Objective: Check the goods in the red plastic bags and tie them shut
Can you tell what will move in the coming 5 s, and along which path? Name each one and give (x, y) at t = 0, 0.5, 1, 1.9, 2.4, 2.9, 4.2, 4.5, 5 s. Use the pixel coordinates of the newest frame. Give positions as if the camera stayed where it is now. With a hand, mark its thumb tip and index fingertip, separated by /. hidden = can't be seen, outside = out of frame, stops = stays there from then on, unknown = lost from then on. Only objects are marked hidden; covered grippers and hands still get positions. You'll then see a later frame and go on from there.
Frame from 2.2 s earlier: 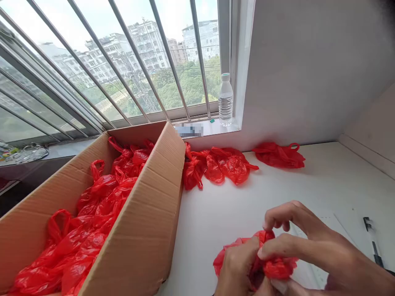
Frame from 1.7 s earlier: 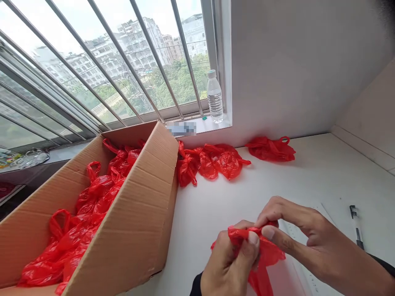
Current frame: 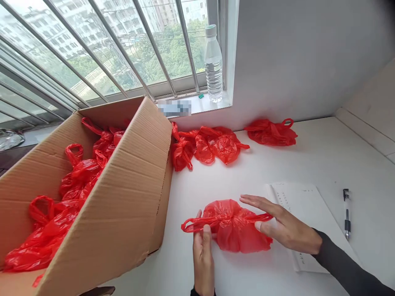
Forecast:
red plastic bag: (236, 226) (219, 207) (215, 206) (189, 186) (184, 165) (173, 159) (175, 154) (177, 155) (210, 205)
red plastic bag: (183, 151) (183, 151) (183, 151) (183, 151) (183, 151) (182, 133) (226, 190) stops
left hand: (204, 222)/(202, 211) (213, 204)/(202, 191) (229, 224)/(226, 202) (189, 188)/(174, 181) (179, 166)/(176, 155) (191, 145)/(186, 135) (185, 153)/(179, 151) (180, 152)/(177, 151) (188, 216)/(194, 218)
right hand: (253, 225)/(240, 203) (223, 226)/(219, 208) (237, 214)/(230, 201) (236, 211)/(231, 205) (236, 211)/(231, 210) (234, 207)/(228, 209) (242, 194)/(242, 181) (242, 194)/(241, 181) (254, 194)/(255, 169)

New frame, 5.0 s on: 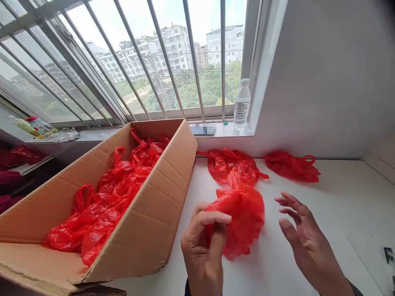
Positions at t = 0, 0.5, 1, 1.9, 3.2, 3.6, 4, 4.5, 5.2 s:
red plastic bag: (238, 220) (257, 270) (251, 267) (250, 251) (146, 141) stops
red plastic bag: (236, 181) (236, 181) (236, 181) (236, 181) (236, 181) (287, 222) (297, 244) (302, 267) (289, 285)
left hand: (225, 222)/(231, 225) (237, 264)/(236, 251) (227, 268)/(224, 247) (235, 277)/(244, 278) (246, 239)/(239, 214) (242, 243)/(244, 226) (248, 263)/(248, 244) (247, 277)/(255, 266) (228, 268)/(223, 253)
right hand: (280, 222)/(281, 197) (285, 251)/(278, 247) (277, 252)/(266, 246) unknown

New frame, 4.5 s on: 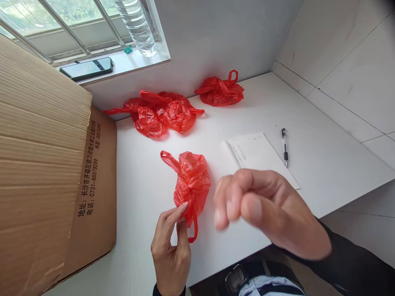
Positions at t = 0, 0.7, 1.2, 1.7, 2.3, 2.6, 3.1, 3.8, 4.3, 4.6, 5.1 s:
red plastic bag: (192, 184) (190, 193) (189, 189) (194, 188) (189, 192) (184, 197) (188, 199) (193, 196) (192, 201) (193, 204) (196, 205)
left hand: (182, 219)/(187, 205) (164, 224)/(159, 214) (180, 199)/(182, 193) (161, 207)/(149, 190) (131, 218)/(124, 214) (137, 225)/(133, 218) (157, 227)/(148, 214) (147, 230)/(160, 234) (133, 238)/(110, 220) (141, 244)/(111, 234) (154, 239)/(115, 227)
right hand: (235, 217)/(227, 233) (201, 167)/(198, 172) (196, 192)/(186, 178) (222, 182)/(211, 166) (239, 174)/(244, 163) (201, 196)/(184, 186) (203, 199)/(199, 206) (207, 179)/(208, 184) (204, 182)/(197, 184) (205, 186)/(199, 183) (205, 189)/(199, 186)

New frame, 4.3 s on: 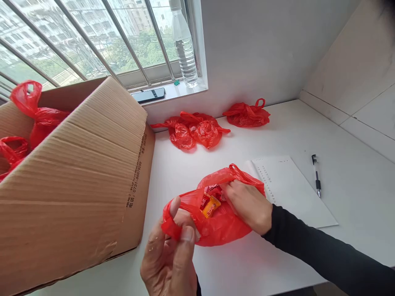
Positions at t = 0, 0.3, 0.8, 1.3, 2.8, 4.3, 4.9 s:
left hand: (188, 222)/(174, 204) (192, 229)/(174, 215) (199, 230)/(174, 211) (195, 225)/(173, 205) (198, 227)/(179, 218) (202, 236)/(180, 222) (209, 234)/(193, 218)
right hand: (230, 194)/(223, 195) (231, 198)/(225, 195) (231, 202)/(224, 198) (233, 197)/(229, 197) (231, 202)/(229, 203) (237, 203)/(235, 204) (235, 190)/(235, 196)

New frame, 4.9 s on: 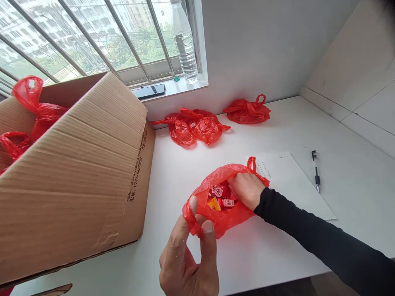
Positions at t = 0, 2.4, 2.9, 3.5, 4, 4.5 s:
red plastic bag: (223, 201) (220, 204) (222, 202) (221, 200) (231, 225) (232, 219)
right hand: (234, 184)/(233, 190) (248, 170)/(245, 153) (254, 165)/(249, 168) (282, 156)/(270, 160) (230, 214)/(222, 192) (231, 202)/(236, 212)

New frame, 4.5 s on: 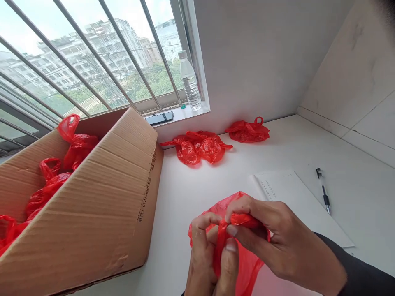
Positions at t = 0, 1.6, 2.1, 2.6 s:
red plastic bag: (235, 243) (240, 226) (240, 231) (224, 240)
right hand: (233, 226)/(237, 235) (233, 238)/(219, 242) (248, 206)/(246, 210) (254, 256)/(240, 270)

